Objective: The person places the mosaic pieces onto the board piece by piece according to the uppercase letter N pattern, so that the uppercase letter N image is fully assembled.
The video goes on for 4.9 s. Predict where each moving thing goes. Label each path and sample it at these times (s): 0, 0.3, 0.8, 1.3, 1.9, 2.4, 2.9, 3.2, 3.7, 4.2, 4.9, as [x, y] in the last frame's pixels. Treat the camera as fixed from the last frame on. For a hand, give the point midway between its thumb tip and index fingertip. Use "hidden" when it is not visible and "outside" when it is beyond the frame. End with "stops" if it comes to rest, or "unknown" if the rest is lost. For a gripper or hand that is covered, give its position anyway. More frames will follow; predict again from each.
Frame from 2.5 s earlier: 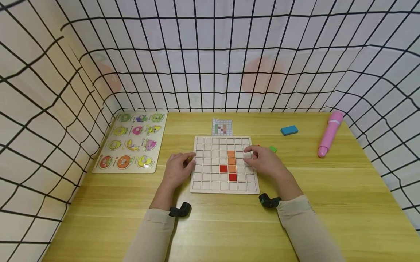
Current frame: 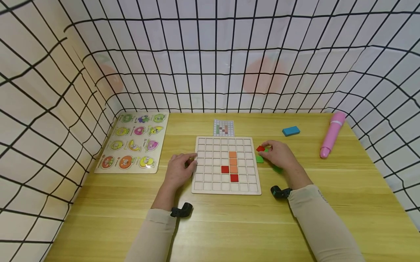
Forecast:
red square mosaic tile: [261, 148] [260, 148] [254, 146] [242, 151] [227, 160] [218, 161] stops
right hand: [263, 149] [263, 149] [256, 148] [244, 152] [229, 161] [220, 162] [219, 161] [219, 161] [220, 160] [233, 159] [260, 162]

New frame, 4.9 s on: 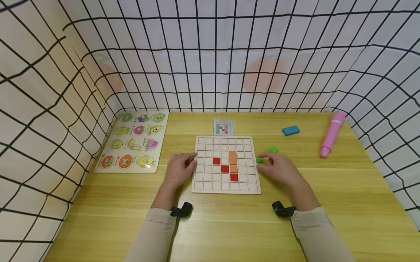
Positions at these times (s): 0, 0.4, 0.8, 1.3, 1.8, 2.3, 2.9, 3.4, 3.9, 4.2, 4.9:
green square mosaic tile: [278, 168] [278, 168] [278, 168] [277, 167] [276, 167] [265, 162] [237, 157] [220, 155] [209, 152] stops
right hand: [260, 162] [274, 167] [280, 169] [278, 167] [278, 167] [266, 163] [238, 158] [221, 156] [211, 153] stops

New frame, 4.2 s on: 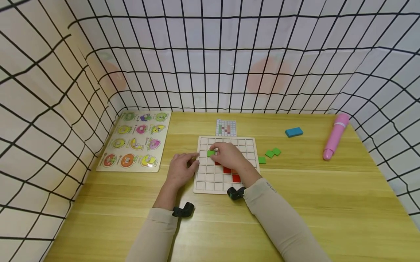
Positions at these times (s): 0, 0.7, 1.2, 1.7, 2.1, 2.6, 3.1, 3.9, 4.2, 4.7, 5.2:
right hand: [213, 154] [213, 154] [220, 152] [241, 158] [257, 157] [264, 158] [263, 160] stops

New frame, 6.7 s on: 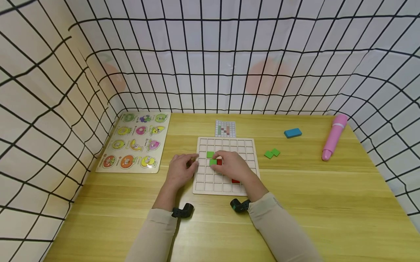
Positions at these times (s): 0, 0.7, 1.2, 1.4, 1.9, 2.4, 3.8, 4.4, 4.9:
right hand: [214, 163] [212, 162] [213, 161] [217, 161] [236, 160] [258, 153] [267, 157] stops

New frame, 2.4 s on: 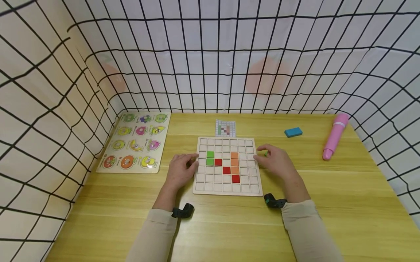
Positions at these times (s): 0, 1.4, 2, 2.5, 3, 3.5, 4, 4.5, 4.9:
green square mosaic tile: hidden [265, 157] [265, 156] [264, 157] [265, 157] [258, 153] [245, 156] [232, 162] [220, 167]
right hand: [258, 153] [267, 157] [267, 157] [267, 157] [267, 157] [260, 154] [249, 157] [235, 163] [223, 168]

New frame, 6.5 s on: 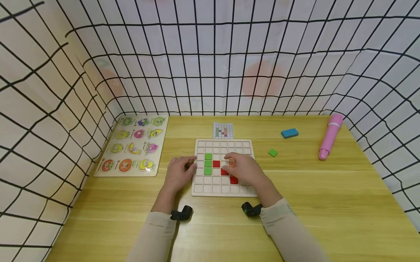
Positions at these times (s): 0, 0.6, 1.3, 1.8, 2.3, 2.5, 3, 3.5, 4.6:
green square mosaic tile: [272, 153] [272, 153] [272, 153] [274, 152] [273, 152] [273, 152] [265, 153] [246, 161] [215, 179]
right hand: [226, 163] [261, 152] [275, 153] [275, 153] [276, 153] [276, 153] [268, 153] [248, 162] [218, 180]

